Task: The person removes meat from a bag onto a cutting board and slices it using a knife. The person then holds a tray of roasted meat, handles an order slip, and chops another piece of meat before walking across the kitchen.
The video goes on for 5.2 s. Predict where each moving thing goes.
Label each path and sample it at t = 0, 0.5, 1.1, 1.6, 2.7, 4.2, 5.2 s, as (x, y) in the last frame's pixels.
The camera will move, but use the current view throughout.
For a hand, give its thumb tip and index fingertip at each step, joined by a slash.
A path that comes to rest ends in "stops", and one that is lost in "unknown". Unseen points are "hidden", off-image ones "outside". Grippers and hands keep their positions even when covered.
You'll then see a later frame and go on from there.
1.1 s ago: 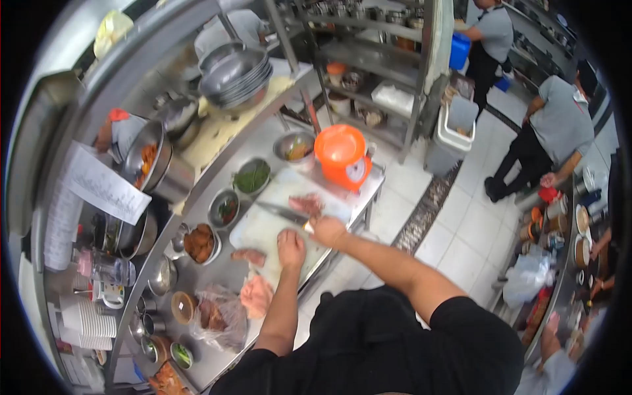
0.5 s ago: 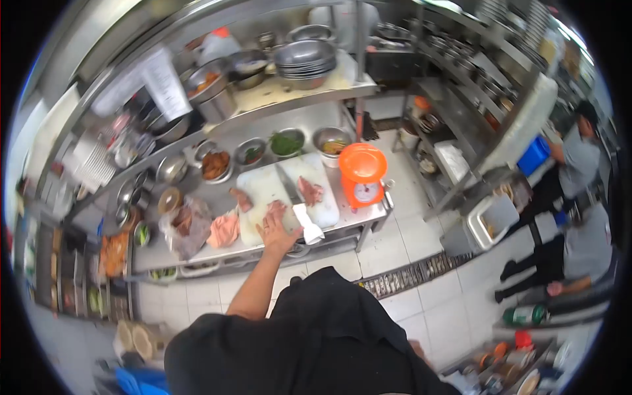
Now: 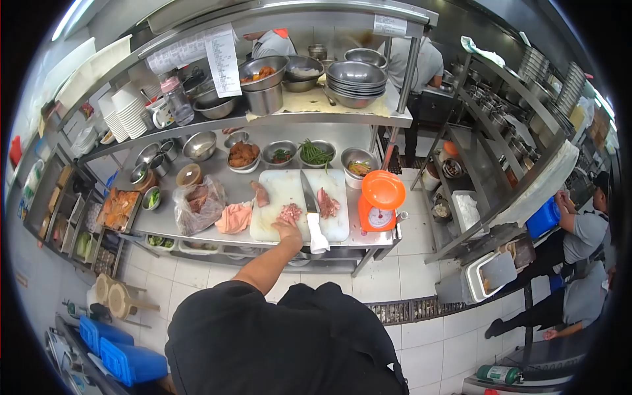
left hand: (294, 235)/(287, 216) (311, 230)/(312, 215) (349, 239)/(356, 228) (352, 232)/(357, 225) (347, 234)/(349, 229) (341, 267)/(339, 266) (429, 278)/(425, 276)
right hand: (370, 329)/(369, 332) (378, 345)/(377, 351) (344, 362)/(341, 363) (340, 375)/(338, 374) (341, 372)/(339, 370) (332, 365)/(327, 365) (461, 361)/(457, 363)

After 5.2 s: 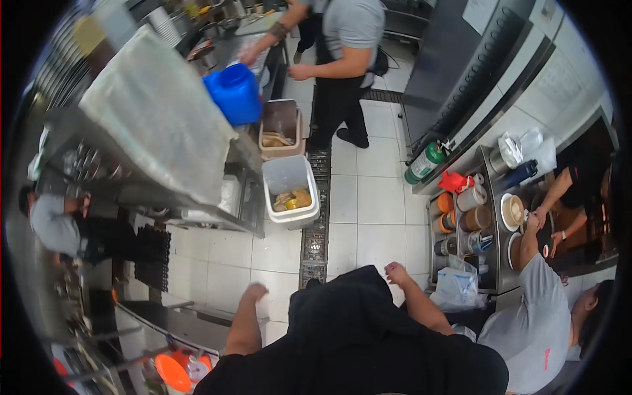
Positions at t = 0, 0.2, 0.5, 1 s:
left hand: (269, 292)/(265, 294) (276, 219)/(274, 219) (318, 222)/(312, 224) (336, 155)/(337, 160)
right hand: (383, 267)/(384, 270) (400, 251)/(400, 254) (412, 212)/(415, 216) (433, 95)/(432, 100)

